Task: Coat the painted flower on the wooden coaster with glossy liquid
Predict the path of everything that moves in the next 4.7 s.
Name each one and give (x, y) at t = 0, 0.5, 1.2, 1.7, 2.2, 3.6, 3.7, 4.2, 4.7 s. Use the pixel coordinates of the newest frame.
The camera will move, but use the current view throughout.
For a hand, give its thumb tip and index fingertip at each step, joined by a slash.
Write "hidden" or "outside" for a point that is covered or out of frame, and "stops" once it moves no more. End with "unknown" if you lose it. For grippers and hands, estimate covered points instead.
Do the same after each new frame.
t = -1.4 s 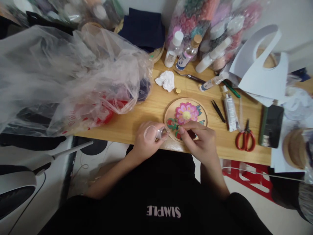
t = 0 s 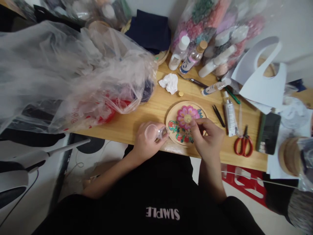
thin gold brush: (201, 124) (200, 124) (210, 133) (191, 132) (189, 134) (210, 134) (210, 131) (202, 127) (202, 126)
right hand: (191, 121)/(189, 126) (191, 121)/(190, 125) (195, 130)/(193, 135) (182, 133)/(180, 137) (181, 135)/(179, 140) (198, 133)/(195, 137) (201, 129)/(197, 132) (193, 123)/(191, 127) (193, 123)/(191, 127)

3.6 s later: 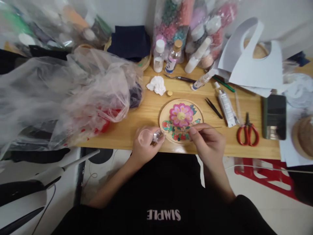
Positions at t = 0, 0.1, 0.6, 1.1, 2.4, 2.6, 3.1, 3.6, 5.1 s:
thin gold brush: (201, 129) (201, 126) (192, 122) (192, 122) (180, 132) (182, 132) (197, 124) (194, 122) (192, 122)
right hand: (189, 129)/(187, 133) (191, 125)/(189, 128) (183, 121)/(183, 124) (183, 121)/(182, 124) (174, 132)/(173, 137) (175, 131)/(175, 137) (188, 123)/(187, 128) (183, 122)/(183, 125) (183, 122)/(183, 126)

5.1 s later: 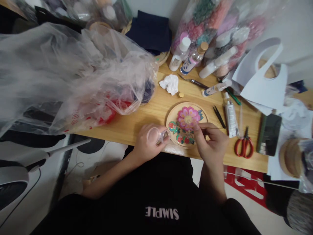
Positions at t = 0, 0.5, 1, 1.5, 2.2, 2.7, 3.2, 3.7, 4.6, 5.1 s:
thin gold brush: (203, 128) (192, 135) (190, 133) (203, 133) (204, 126) (203, 126) (210, 133) (191, 138) (195, 136) (211, 132)
right hand: (193, 126)/(191, 130) (185, 134)/(183, 139) (182, 133)/(180, 136) (194, 131)/(193, 135) (195, 124)/(193, 128) (194, 124)/(192, 128) (199, 129)/(196, 133) (182, 136)/(180, 140) (186, 134)/(184, 138) (201, 128)/(200, 132)

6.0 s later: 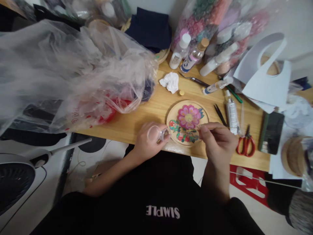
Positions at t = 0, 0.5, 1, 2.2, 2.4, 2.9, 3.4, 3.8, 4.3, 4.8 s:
thin gold brush: (210, 130) (191, 136) (193, 134) (204, 126) (208, 129) (191, 133) (192, 136) (210, 130) (203, 125) (202, 125)
right hand: (200, 127)/(198, 131) (182, 135)/(179, 138) (184, 133)/(182, 138) (195, 124)/(192, 128) (198, 126)/(195, 129) (182, 133)/(179, 136) (183, 135)/(181, 139) (200, 127)/(198, 131) (194, 124)/(192, 127) (193, 123)/(191, 127)

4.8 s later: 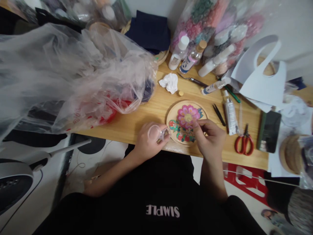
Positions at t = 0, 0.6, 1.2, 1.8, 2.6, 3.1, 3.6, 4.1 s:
thin gold brush: (202, 125) (200, 124) (210, 130) (203, 127) (202, 126) (197, 131) (201, 131) (200, 128)
right hand: (193, 123)/(191, 127) (191, 123)/(191, 127) (200, 127)/(198, 131) (192, 126)/(190, 130) (191, 126)/(190, 132) (187, 131)/(185, 135) (191, 128)/(190, 133) (190, 127)/(189, 131)

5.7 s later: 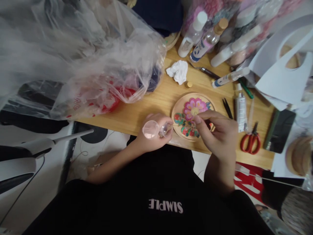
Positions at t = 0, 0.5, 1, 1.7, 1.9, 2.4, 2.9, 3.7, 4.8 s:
thin gold brush: (205, 119) (203, 117) (204, 122) (207, 118) (207, 112) (203, 113) (204, 111) (191, 124) (195, 124)
left hand: (170, 128)/(172, 125) (169, 127)/(174, 121) (168, 128)/(173, 122) (166, 128)/(171, 122) (165, 130)/(167, 121) (164, 131)/(167, 122) (164, 131)/(167, 122) (167, 129)/(170, 123) (167, 128)/(171, 124)
right hand: (193, 119)/(191, 122) (193, 118)/(191, 122) (192, 122)/(191, 126) (193, 120)/(191, 124) (194, 116)/(194, 124) (191, 115)/(192, 124) (192, 114)/(191, 119) (182, 126)/(181, 129) (180, 128)/(178, 129)

